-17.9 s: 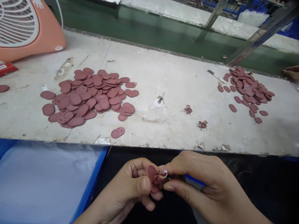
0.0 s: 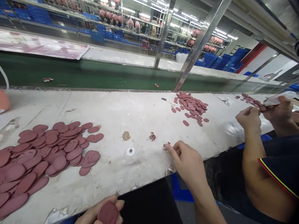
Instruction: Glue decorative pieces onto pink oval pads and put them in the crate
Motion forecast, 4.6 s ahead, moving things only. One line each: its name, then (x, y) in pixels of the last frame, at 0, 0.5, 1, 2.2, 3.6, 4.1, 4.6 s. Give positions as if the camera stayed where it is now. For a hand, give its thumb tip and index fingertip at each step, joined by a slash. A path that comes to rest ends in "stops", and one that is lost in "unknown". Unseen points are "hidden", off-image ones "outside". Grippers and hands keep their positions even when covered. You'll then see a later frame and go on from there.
small red decorative piece: (166, 146) (164, 148) (157, 189) outside outside outside outside
right hand: (167, 146)/(171, 152) (166, 146)/(168, 145) (157, 188)/(150, 179) outside outside outside outside

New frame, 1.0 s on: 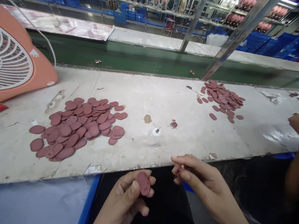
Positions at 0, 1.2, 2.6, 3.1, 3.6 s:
small red decorative piece: (180, 170) (157, 195) (150, 201) stops
right hand: (181, 170)/(173, 160) (161, 199)/(155, 193) (159, 202)/(150, 201) stops

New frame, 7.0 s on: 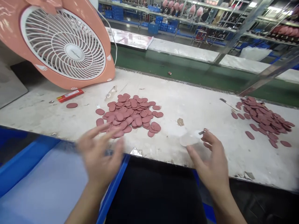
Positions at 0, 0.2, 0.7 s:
pink oval pad: (156, 126) (157, 127) (185, 175)
clear glue bottle with needle tip: (190, 139) (192, 138) (213, 172)
left hand: (132, 137)/(132, 128) (159, 126)/(157, 126) (192, 182)/(183, 181)
right hand: (189, 147)/(204, 133) (182, 140)/(188, 129) (193, 174)/(199, 168)

